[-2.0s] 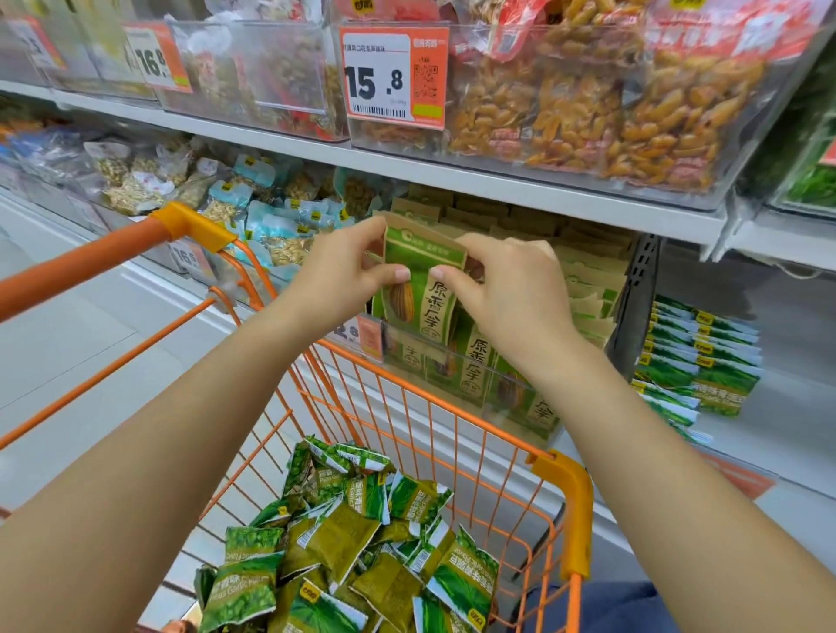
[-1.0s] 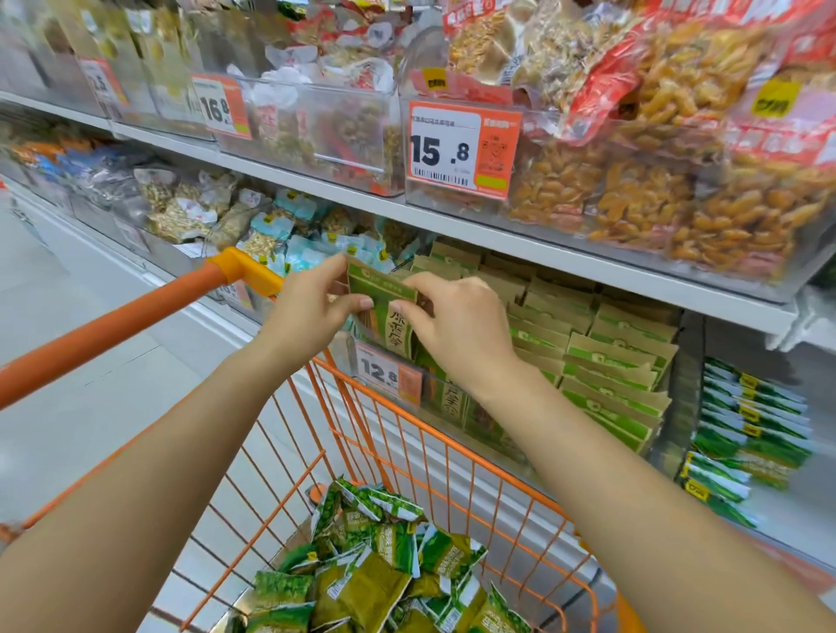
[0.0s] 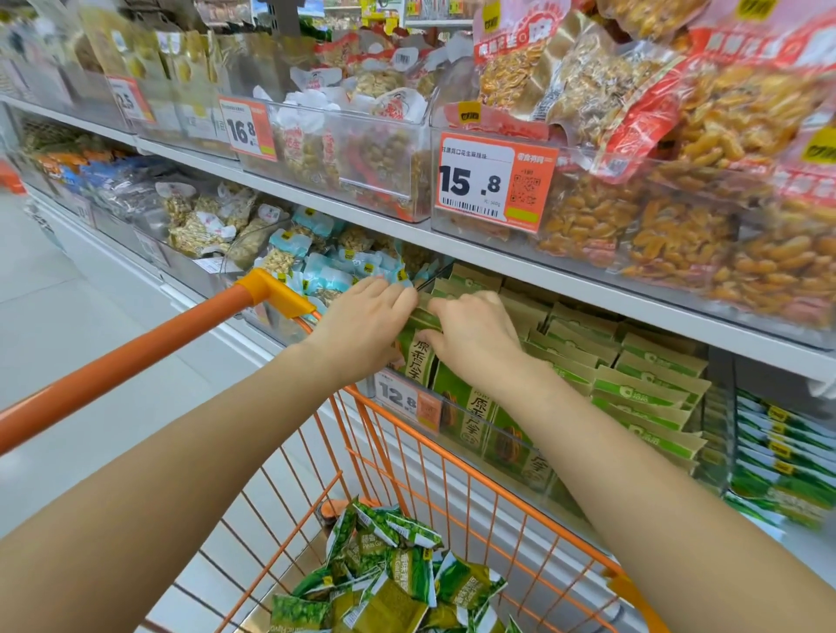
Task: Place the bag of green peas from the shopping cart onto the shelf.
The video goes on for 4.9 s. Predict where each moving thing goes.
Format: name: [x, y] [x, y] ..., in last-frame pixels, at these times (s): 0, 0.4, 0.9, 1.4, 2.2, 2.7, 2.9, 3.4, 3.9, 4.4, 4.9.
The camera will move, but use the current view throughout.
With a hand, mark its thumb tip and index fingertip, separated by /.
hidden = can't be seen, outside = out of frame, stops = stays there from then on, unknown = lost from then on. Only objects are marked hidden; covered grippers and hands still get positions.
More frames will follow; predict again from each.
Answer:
green and tan sunflower seed packet: [415, 347] [398, 344] [401, 340] [419, 357] stops
small green pea bag: hidden hidden hidden hidden hidden outside outside outside [830, 522] outside outside
left hand: [393, 366]/[399, 309] [387, 323]/[384, 303] [394, 315]/[394, 296] [400, 343]/[407, 325] [408, 351]/[426, 294] outside outside [767, 554]/[721, 492] [709, 552]/[685, 506] [728, 528]/[721, 488] outside/[510, 601]
right hand: [411, 322]/[427, 310] [454, 285]/[430, 287] [426, 305]/[425, 305] [440, 314]/[434, 320] [446, 309]/[442, 305] [497, 510]/[478, 502] [542, 564]/[517, 552] [797, 587]/[798, 564] [807, 512]/outside outside [631, 606]/[607, 589]

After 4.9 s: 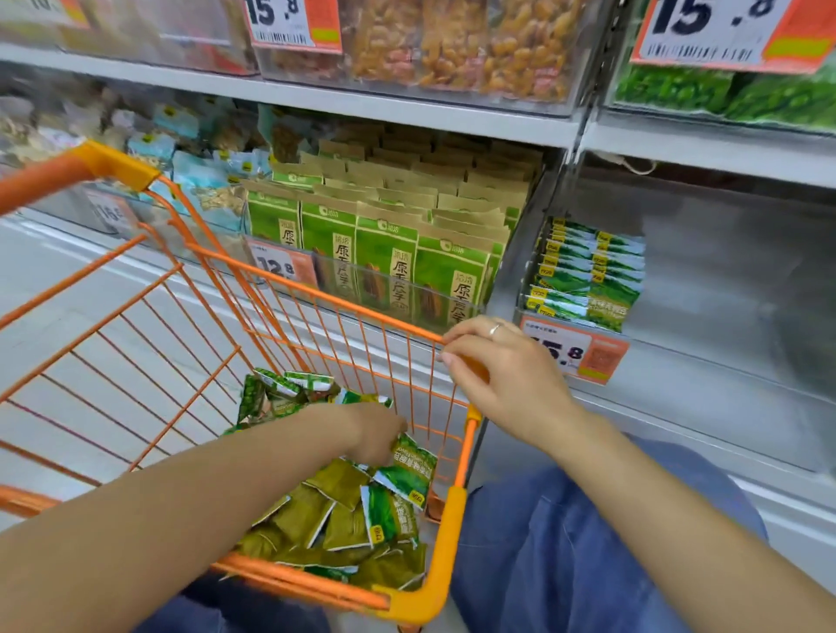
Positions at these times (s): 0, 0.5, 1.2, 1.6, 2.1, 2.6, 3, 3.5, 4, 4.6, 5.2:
small green pea bag: [406, 470] [377, 470] [560, 279] [575, 286] [636, 299] [617, 309] [617, 309] [617, 309] [617, 309] hidden hidden
small green pea bag: hidden hidden hidden hidden hidden hidden hidden hidden [493, 340] [614, 317] [616, 322]
left hand: [396, 457]/[402, 420] [385, 445]/[384, 435] [553, 304]/[546, 270] [557, 283]/[548, 276] [599, 307]/[565, 255] [569, 286]/[562, 250] [413, 410]/[423, 412] [395, 406]/[388, 395] [532, 320]/[508, 318] [491, 326]/[483, 298] [448, 404]/[439, 416]
right hand: [447, 354]/[443, 359] [469, 347]/[458, 353] [565, 280]/[552, 282] [579, 284]/[571, 280] [638, 295]/[642, 283] [623, 277]/[644, 260] [486, 373]/[479, 379] [497, 368]/[483, 378] [496, 355]/[512, 354] [622, 333]/[632, 322] [566, 298]/[553, 300]

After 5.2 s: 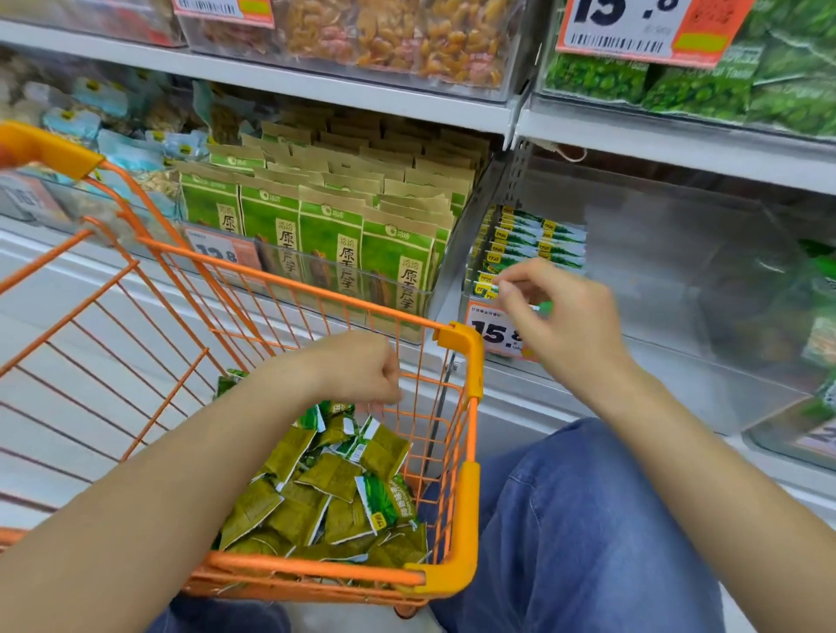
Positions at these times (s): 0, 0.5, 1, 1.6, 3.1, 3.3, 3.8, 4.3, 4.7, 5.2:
small green pea bag: [385, 501] [395, 503] [433, 355] [568, 320] [563, 317] [564, 312] [561, 325] stops
small green pea bag: hidden hidden hidden hidden hidden hidden hidden [349, 470] [405, 375] [600, 273]
left hand: [397, 390]/[388, 402] [393, 511]/[379, 478] [444, 333]/[426, 345] [449, 327]/[438, 309] [437, 339]/[438, 314] [438, 337]/[439, 311] [402, 357]/[397, 363] [338, 464]/[326, 458] [414, 350]/[388, 366] [463, 348]/[446, 328]
right hand: [504, 281]/[493, 284] [430, 365]/[421, 374] [423, 365]/[426, 344] [573, 313]/[578, 307] [569, 321]/[561, 301] [569, 312]/[572, 302] [543, 261]/[558, 262] [421, 361]/[418, 374] [420, 350]/[415, 362] [609, 271]/[618, 264]

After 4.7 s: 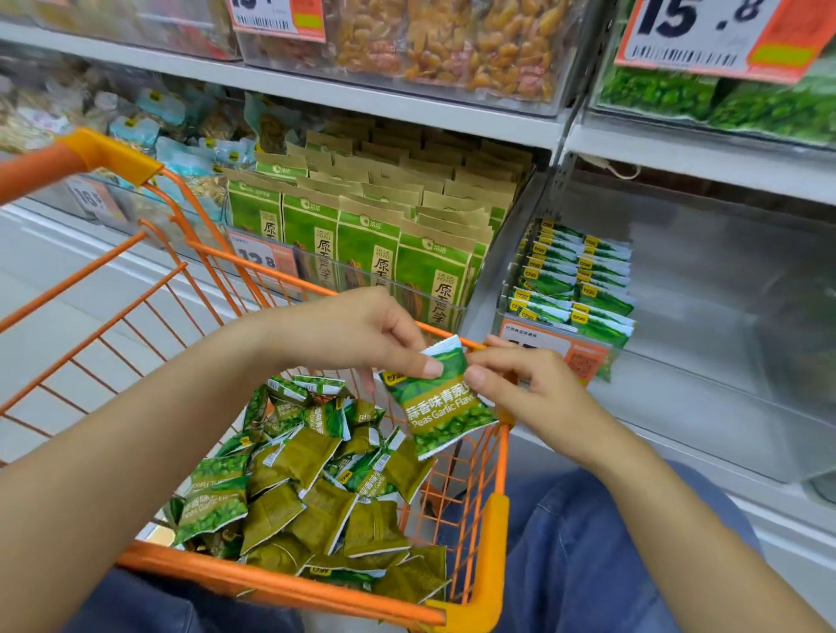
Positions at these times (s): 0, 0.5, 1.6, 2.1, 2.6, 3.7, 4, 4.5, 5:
small green pea bag: [438, 397] [649, 297] [607, 328] [607, 328] hidden hidden hidden hidden hidden
small green pea bag: hidden hidden hidden [434, 411] [664, 292] [608, 321] stops
small green pea bag: hidden hidden hidden hidden hidden hidden hidden [411, 534] [500, 366]
left hand: [447, 368]/[420, 385] [496, 368]/[479, 344] [379, 552]/[396, 481] [434, 379]/[452, 415] [496, 364]/[495, 333] [453, 328]/[447, 336] [403, 537]/[411, 513] [421, 527]/[404, 516] [499, 345]/[488, 351]
right hand: [453, 369]/[447, 381] [658, 294]/[670, 287] [447, 400]/[442, 411] [469, 377]/[446, 368] [680, 278]/[682, 276] [635, 297]/[631, 305] [458, 392]/[454, 397] [474, 385]/[464, 397] [504, 372]/[511, 339]

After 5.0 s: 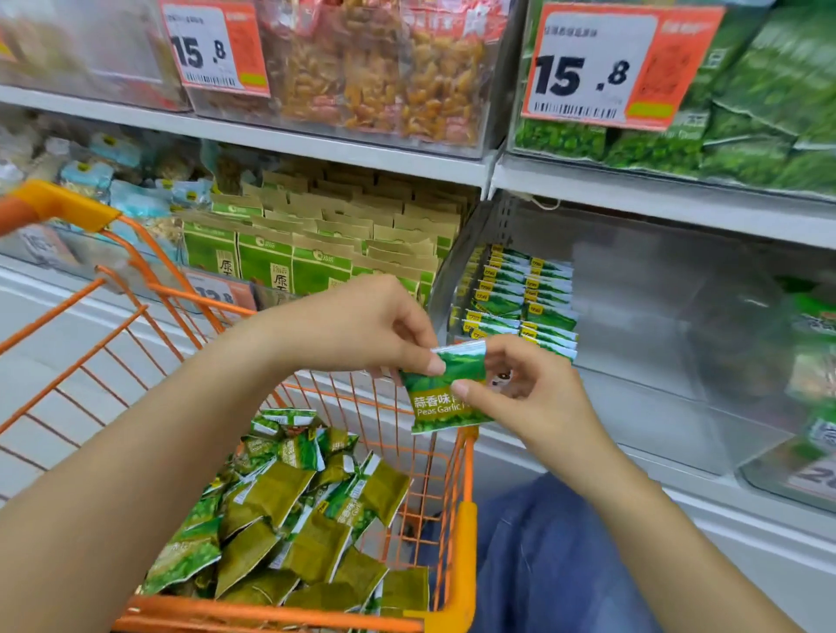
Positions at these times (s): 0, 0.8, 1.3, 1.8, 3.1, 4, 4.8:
small green pea bag: [445, 386] [544, 269] [549, 261] [563, 308] [547, 322] stops
left hand: [443, 366]/[434, 373] [522, 250]/[520, 254] [529, 240]/[531, 244] [533, 287]/[538, 298] [493, 287]/[485, 250] [493, 305]/[503, 299] [338, 546]/[353, 526]
right hand: [447, 391]/[454, 360] [563, 319]/[573, 341] [556, 321]/[558, 331] [561, 312]/[576, 338] [565, 274]/[544, 310] [570, 293]/[544, 316] [386, 437]/[382, 450]

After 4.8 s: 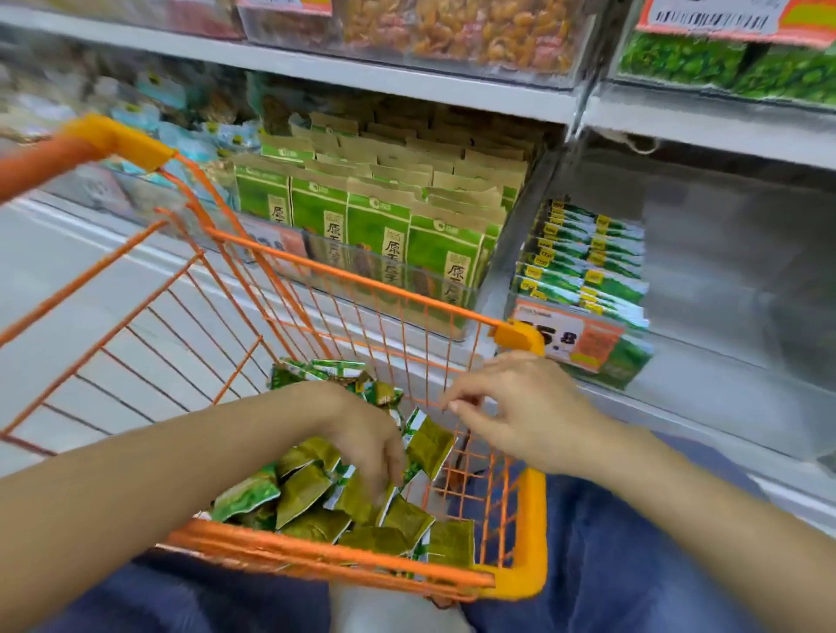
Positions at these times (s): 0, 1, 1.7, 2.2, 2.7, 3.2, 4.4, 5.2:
small green pea bag: [364, 497] [640, 286] [664, 254] stops
small green pea bag: hidden hidden hidden hidden hidden hidden [456, 326] [617, 281]
left hand: [389, 496]/[400, 478] [609, 233]/[584, 244] [619, 323]/[589, 310] [619, 314]/[600, 290] [363, 421]/[373, 395] [363, 503]/[366, 471] [417, 313]/[428, 317] [593, 284]/[570, 274]
right hand: [448, 395]/[439, 408] [626, 289]/[620, 289] [663, 257]/[680, 268] [682, 242]/[696, 256] [423, 380]/[429, 370] [407, 427]/[412, 398] [462, 335]/[459, 330] [600, 305]/[609, 275]

